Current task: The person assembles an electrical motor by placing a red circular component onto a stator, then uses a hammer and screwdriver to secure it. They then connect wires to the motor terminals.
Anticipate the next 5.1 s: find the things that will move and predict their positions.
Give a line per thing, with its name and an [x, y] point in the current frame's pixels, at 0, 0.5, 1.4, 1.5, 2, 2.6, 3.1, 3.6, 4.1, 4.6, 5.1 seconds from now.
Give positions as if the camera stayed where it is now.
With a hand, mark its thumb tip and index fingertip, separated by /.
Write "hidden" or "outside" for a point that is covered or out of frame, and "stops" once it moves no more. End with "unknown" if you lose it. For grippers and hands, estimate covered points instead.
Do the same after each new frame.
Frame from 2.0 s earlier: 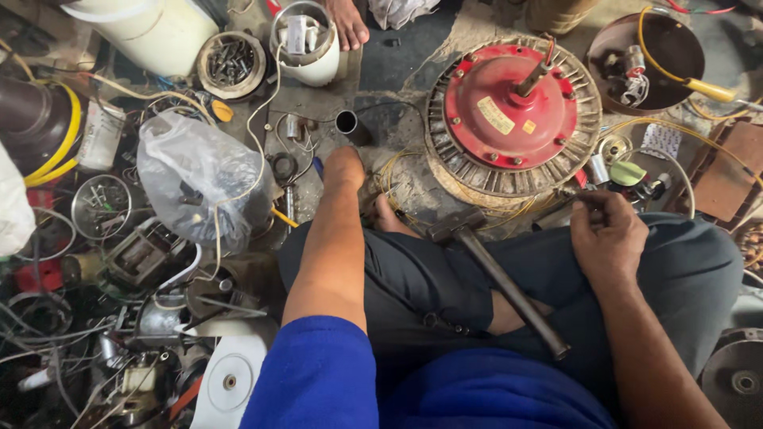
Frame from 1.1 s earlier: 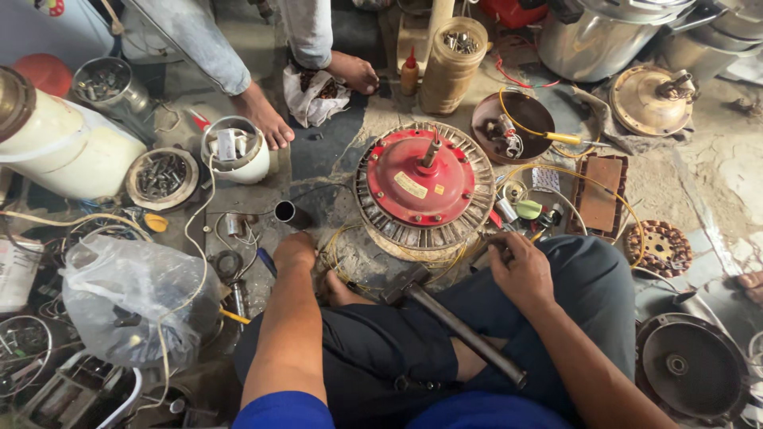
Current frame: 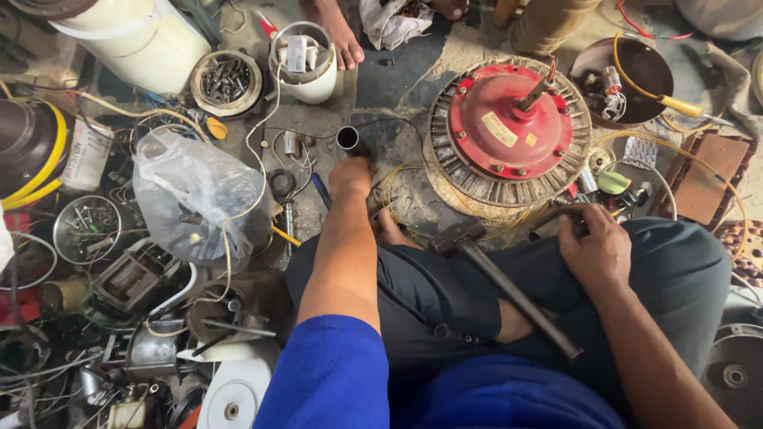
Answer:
left hand: [365, 168]/[364, 169] [370, 167]/[368, 162] [472, 233]/[470, 225] [484, 237]/[482, 230] [495, 239]/[499, 231] [501, 255]/[496, 237] [470, 161]/[431, 141] [452, 110]/[438, 91] [476, 144]/[441, 101] stops
right hand: [564, 220]/[569, 212] [564, 222]/[568, 208] [535, 237]/[526, 228] [529, 235]/[520, 227] [508, 259]/[509, 249] [510, 264]/[514, 254] [598, 180]/[602, 171] [581, 178]/[587, 168] [556, 150]/[559, 139] [560, 150]/[564, 147] [557, 154]/[562, 154]

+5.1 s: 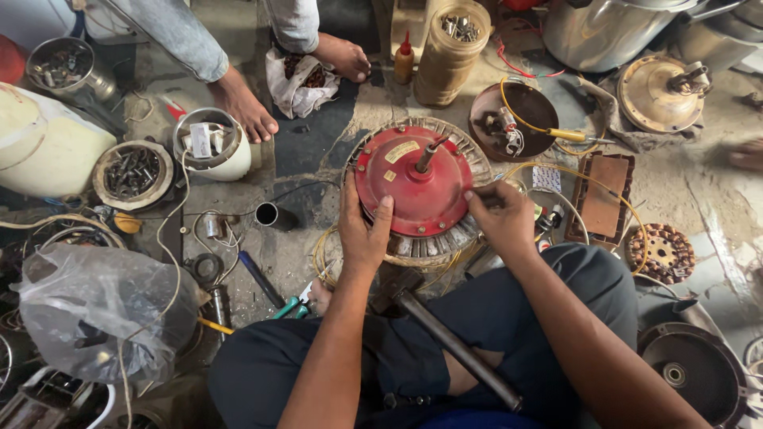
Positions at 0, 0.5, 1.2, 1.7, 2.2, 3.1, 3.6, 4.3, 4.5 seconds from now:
left hand: [389, 199]/[353, 169] [390, 198]/[352, 169] [385, 195]/[350, 169] [428, 159]/[419, 121] [436, 149]/[405, 135] [366, 178]/[359, 173] [413, 387]/[406, 377] [412, 393]/[392, 386] [418, 375]/[394, 381]
right hand: [468, 196]/[473, 194] [469, 196]/[472, 191] [461, 188]/[469, 189] [453, 199]/[456, 189] [446, 206]/[452, 205] [536, 321]/[538, 309] [464, 363]/[439, 310] [457, 337]/[455, 316] [459, 328]/[455, 312]

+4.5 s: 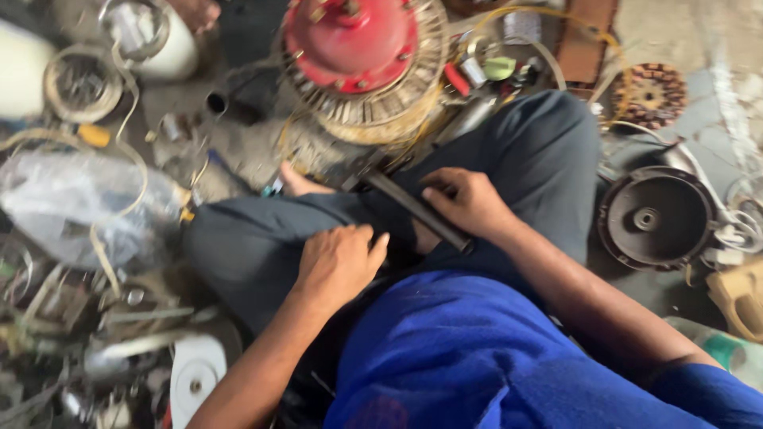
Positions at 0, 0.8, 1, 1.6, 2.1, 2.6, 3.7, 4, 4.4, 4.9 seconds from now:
yellow wire lead: [286, 143] [286, 143] [286, 143] [286, 143] [286, 143] [286, 143] [320, 149] [361, 167] [362, 223] [382, 196]
short silver metal tube: hidden [485, 113] [572, 83] hidden hidden hidden hidden hidden hidden hidden
slim metal punch: hidden hidden hidden hidden [377, 251] [240, 168] [249, 161] stops
left hand: [384, 236]/[364, 245] [411, 263]/[399, 270] [434, 256]/[426, 263] [404, 269]/[397, 267] [379, 258]/[378, 249] [248, 177]/[236, 162] [306, 128]/[312, 120] [336, 170]/[349, 157] [343, 210]/[331, 227] [366, 190]/[349, 202]
right hand: [428, 194]/[424, 181] [480, 152]/[489, 150] [556, 120]/[561, 130] [554, 216]/[559, 202] [509, 250]/[510, 216] [526, 242]/[529, 207] [459, 12]/[450, 15] [454, 1]/[447, 21] [451, 49]/[429, 49] [410, 29]/[392, 37]

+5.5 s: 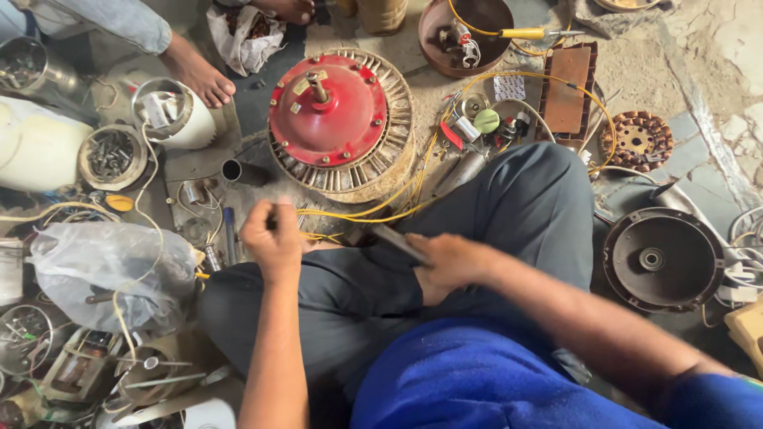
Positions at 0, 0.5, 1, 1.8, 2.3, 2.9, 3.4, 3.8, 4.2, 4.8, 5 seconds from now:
red round motor housing: [327, 112] [327, 112] [327, 112] [327, 112] [327, 112] [327, 112] [327, 112] [315, 149] [301, 153] [305, 151] [317, 155]
hammer with steel pipe handle: [418, 254] [448, 217] [429, 239] [429, 239] [429, 239] [429, 239] [430, 251] [431, 274] stops
yellow wire lead: [352, 217] [347, 251] [325, 228] [362, 254] [332, 294] stops
left hand: [283, 200]/[282, 223] [283, 220]/[283, 221] [323, 200]/[314, 188] [318, 200]/[310, 195] [246, 265]/[233, 262] [287, 119]/[267, 113] [303, 179]/[293, 176] [296, 197]/[287, 196] [322, 181]/[271, 153] [310, 182]/[264, 160] [284, 175]/[266, 160]
right hand: [427, 281]/[409, 238] [464, 231]/[454, 207] outside unknown

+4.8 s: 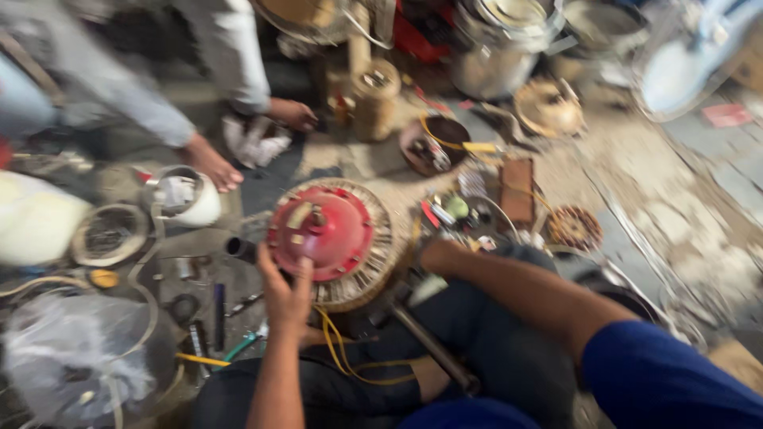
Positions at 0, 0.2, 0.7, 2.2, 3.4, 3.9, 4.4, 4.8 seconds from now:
red round motor housing: [318, 232] [331, 235] [326, 233] [303, 239] [300, 246] [309, 242] [317, 238] [323, 233]
green-handled screwdriver: hidden hidden [486, 252] [386, 184] [428, 186] [539, 230] [473, 236] [417, 214]
left hand: [307, 263]/[264, 243] [281, 257]/[263, 244] [282, 256]/[264, 242] [290, 253]/[274, 238] [298, 240]/[278, 218] [336, 206]/[314, 203] [345, 213]/[307, 181] [340, 204]/[302, 202]
right hand: [437, 272]/[434, 267] [433, 276]/[418, 249] [502, 246]/[515, 230] [374, 181]/[391, 146] [435, 187]/[446, 156] [551, 225]/[572, 207] [485, 232]/[502, 203] [423, 216]/[432, 172]

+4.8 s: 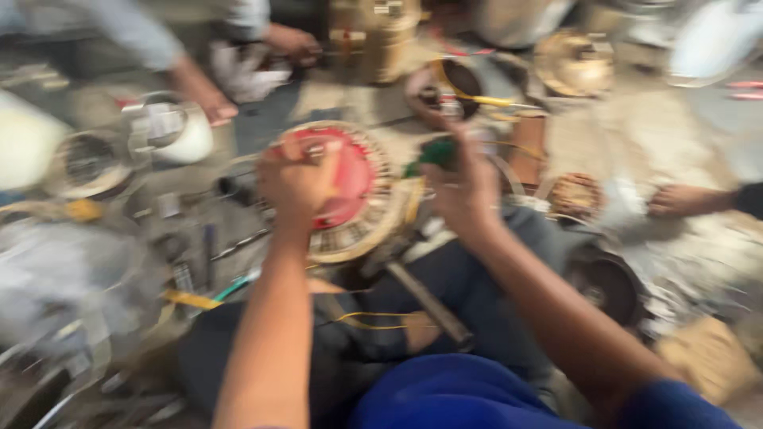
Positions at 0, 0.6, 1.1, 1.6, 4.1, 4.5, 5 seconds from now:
green-handled screwdriver: [423, 164] [391, 157] [376, 137] [374, 150] [546, 211] [480, 199] [436, 163]
left hand: [339, 148]/[297, 143] [335, 147]/[288, 134] [335, 145]/[291, 132] [334, 146]/[292, 132] [330, 140]/[313, 134] [331, 156]/[321, 146] [349, 157]/[319, 124]
right hand: [429, 168]/[445, 119] [388, 160]/[390, 107] [356, 143]/[370, 109] [356, 162]/[376, 128] [551, 216]/[553, 205] [502, 192]/[518, 173] [436, 156]/[462, 128]

